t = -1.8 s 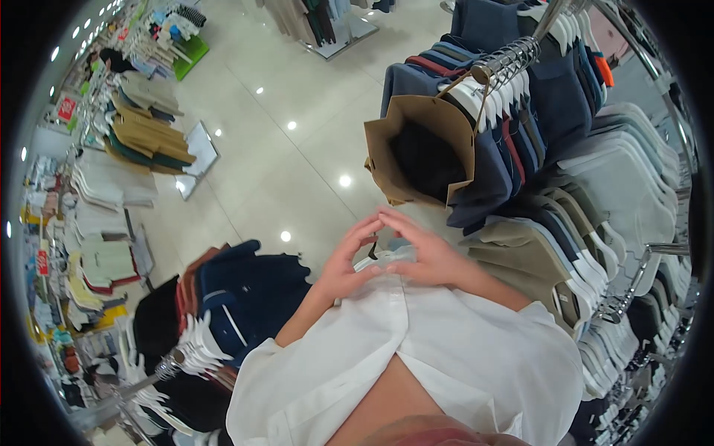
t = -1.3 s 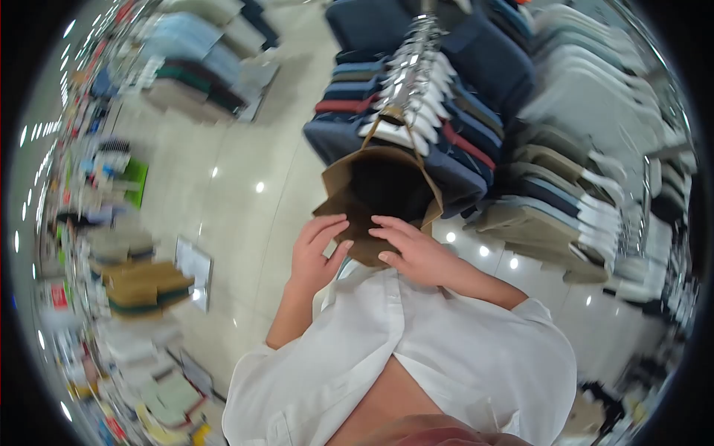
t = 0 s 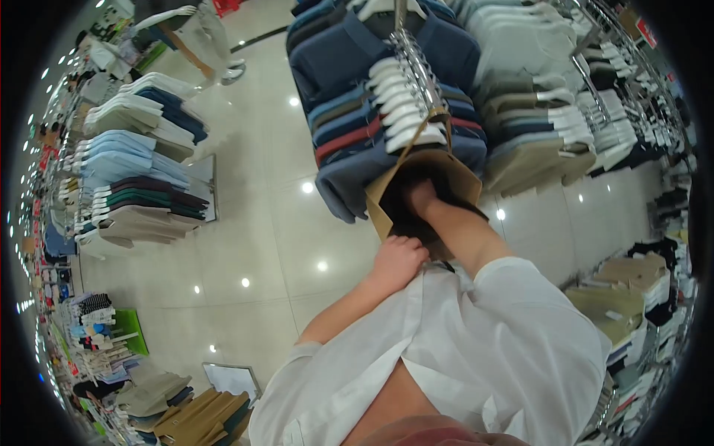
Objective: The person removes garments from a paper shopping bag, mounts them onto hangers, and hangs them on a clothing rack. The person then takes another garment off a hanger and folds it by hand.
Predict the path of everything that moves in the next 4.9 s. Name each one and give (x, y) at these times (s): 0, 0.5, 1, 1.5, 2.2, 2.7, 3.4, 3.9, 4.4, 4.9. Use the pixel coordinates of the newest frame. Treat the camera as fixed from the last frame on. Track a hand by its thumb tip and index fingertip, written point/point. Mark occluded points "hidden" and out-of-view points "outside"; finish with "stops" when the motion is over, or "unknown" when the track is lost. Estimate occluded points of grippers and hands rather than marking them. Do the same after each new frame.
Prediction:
dark navy T-shirt with tags: hidden (459, 204) (537, 277) (562, 285) (577, 297) (618, 255) (628, 218) (645, 210) (653, 223) (660, 198)
brown paper shopping bag: (422, 201) (399, 186) (417, 196) stops
left hand: (423, 261)/(422, 258) (426, 259)/(427, 240) (505, 323)/(516, 296) (533, 314)/(548, 273) (574, 285)/(571, 276) (626, 249)/(628, 248) (626, 207)/(622, 201) (643, 194)/(639, 186) (655, 200)/(652, 196) (656, 180)/(654, 183)
right hand: (408, 196)/(405, 186) (508, 202)/(514, 178) (585, 273)/(579, 246) (589, 292)/(580, 272) (596, 313)/(596, 299) (629, 270)/(622, 261) (642, 232)/(630, 227) (652, 231)/(649, 223) (654, 245)/(655, 235) (665, 210)/(668, 212)

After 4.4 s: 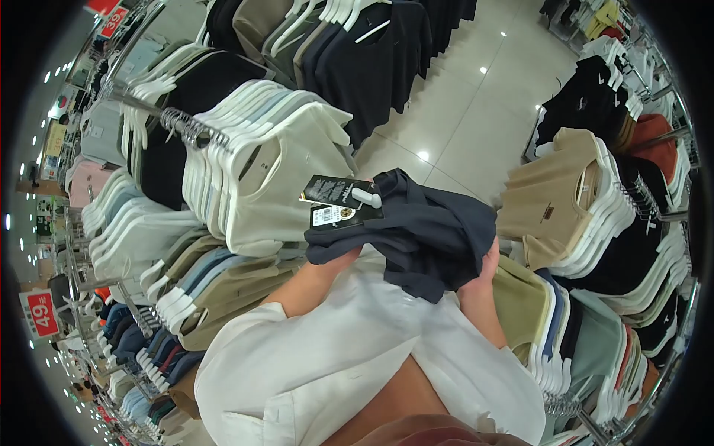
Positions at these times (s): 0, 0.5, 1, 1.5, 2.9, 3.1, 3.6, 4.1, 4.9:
dark navy T-shirt with tags: (413, 232) (438, 107) (398, 63) (403, 33) (403, 69) (408, 51) (424, 74) (424, 76) (428, 30)
left hand: (348, 215)/(361, 183) (394, 85)/(414, 81) (407, 51)/(404, 34) (345, 23)/(353, 16) (376, 73)/(380, 52) (382, 63)/(387, 45) (396, 81)/(393, 68) (387, 118)/(394, 117) (393, 79)/(386, 74)
right hand: (486, 231)/(469, 216) (477, 115)/(500, 97) (449, 70)/(448, 63) (485, 31)/(479, 26) (429, 45)/(413, 39) (432, 45)/(415, 34) (415, 49)/(414, 51) (411, 35)/(409, 38) outside

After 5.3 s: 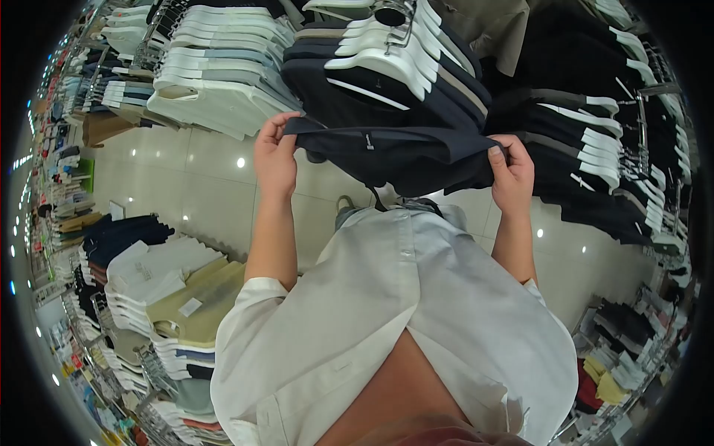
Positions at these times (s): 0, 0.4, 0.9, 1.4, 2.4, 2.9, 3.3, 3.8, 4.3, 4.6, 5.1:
dark navy T-shirt with tags: (396, 154) (396, 155) (383, 170) (343, 164) (328, 175) (310, 181) (294, 167) (292, 158) (294, 157) (236, 144) (329, 180)
white hanger with metal hook: (424, 22) (424, 22) (424, 22) (424, 22) (404, 34) (458, 29) (541, 70) (399, 159) (386, 146) (368, 164) (393, 184)
left hand: (295, 125)/(297, 115) (304, 159)/(300, 150) (291, 179)/(292, 172) (301, 173)/(301, 165) (274, 190)/(269, 182) (268, 178)/(264, 167) (256, 152)/(251, 138) (247, 134)/(241, 119) (238, 136)/(233, 120) (297, 150)/(303, 120) (334, 207)/(302, 155)
right hand: (488, 145)/(486, 143) (484, 154)/(482, 147) (462, 190)/(455, 183) (473, 75)/(474, 69) (430, 81)/(424, 70) (486, 91)/(489, 87) (559, 172)/(555, 171) (497, 200)/(501, 190) (483, 188)/(492, 176) (424, 192)/(436, 183) (438, 203)/(438, 195)

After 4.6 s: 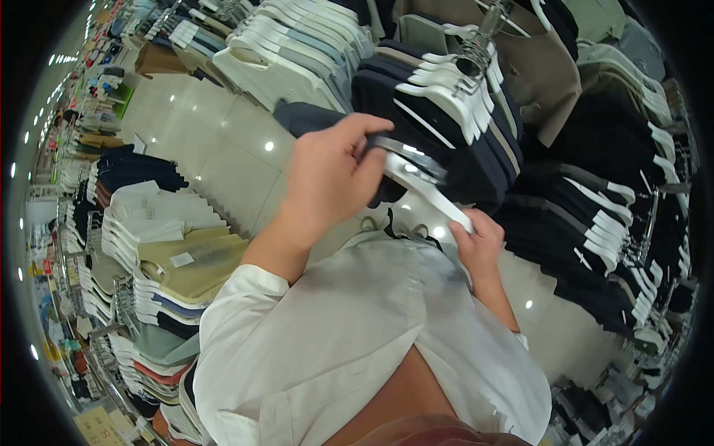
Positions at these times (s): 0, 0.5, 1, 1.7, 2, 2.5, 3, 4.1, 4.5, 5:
dark navy T-shirt with tags: (318, 123) (390, 182) (373, 207) (373, 186) (376, 192) (371, 191) (359, 187) (431, 180) (445, 200) (482, 243)
white hanger with metal hook: (413, 182) (434, 203) (420, 239) (359, 168) (362, 172) (377, 174) (405, 178) (442, 145) (467, 192) (508, 269)
left hand: (367, 148)/(381, 126) (381, 205)/(369, 154) (357, 241)/(347, 186) (316, 191)/(287, 168) (317, 189)/(293, 166) (337, 194)/(314, 166) (351, 188)/(340, 160) (368, 143)/(361, 126) (395, 176)/(397, 157) (506, 178)/(525, 146)
right hand: (447, 222)/(459, 218) (457, 235)/(458, 229) (446, 217)/(442, 204) (458, 224)/(464, 210) (460, 215)/(466, 175) (451, 199)/(452, 174) (439, 214)/(456, 186) (501, 217)/(521, 184) (492, 236)/(503, 221) (513, 305)/(528, 297)

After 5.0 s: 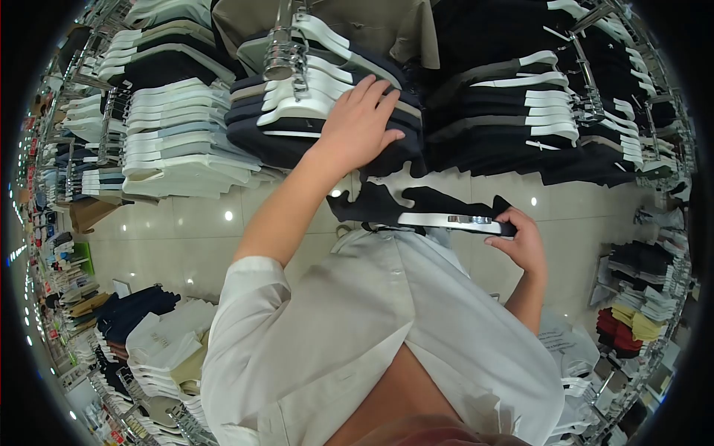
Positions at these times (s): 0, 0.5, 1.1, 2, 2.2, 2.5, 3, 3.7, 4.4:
dark navy T-shirt with tags: (418, 206) (486, 208) (434, 140) (357, 73) (366, 72) (379, 76) stops
white hanger with metal hook: (448, 222) (522, 201) (435, 97) (321, 47) (319, 46) (328, 59) stops
bunch of dark shirts on white hangers: (318, 120) (321, 129) (308, 131) (325, 121) (325, 121) (317, 119) (335, 124) (316, 124) (318, 120)
left hand: (398, 134)/(395, 91) (352, 171)/(379, 111) (347, 173)/(370, 119) (295, 125)/(285, 118) (236, 95)/(219, 87) (250, 91)/(236, 79) (259, 107)/(249, 94) (246, 119)/(233, 103) (309, 169)/(271, 143)
right hand: (491, 240)/(500, 224) (537, 243)/(546, 229) (470, 141)/(471, 125) (372, 83)/(375, 68) (382, 84)/(389, 61) (397, 104)/(413, 77) (412, 116)/(425, 87) (384, 96)/(399, 79) (407, 131)/(422, 96)

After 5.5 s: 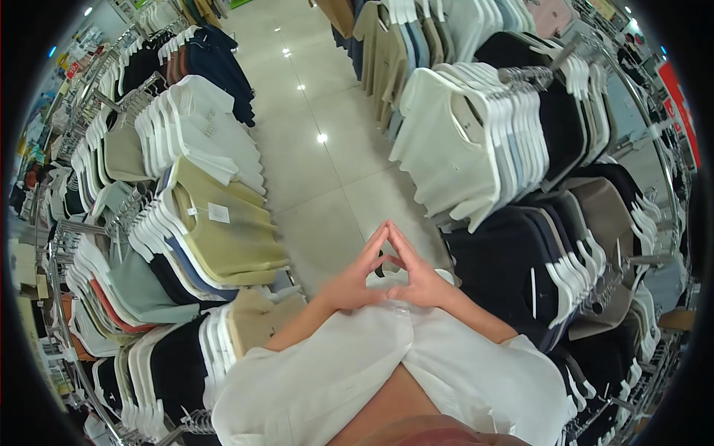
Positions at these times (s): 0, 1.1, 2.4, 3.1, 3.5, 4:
brown paper shopping bag: (337, 16) (337, 16) (337, 16) (336, 15) (340, 25) (344, 32)
left hand: (392, 299)/(385, 226) (293, 70)/(289, 62) outside outside outside outside
right hand: (384, 296)/(393, 225) (292, 74)/(293, 64) outside outside (329, 1)/(335, 4) (341, 6)/(345, 7)

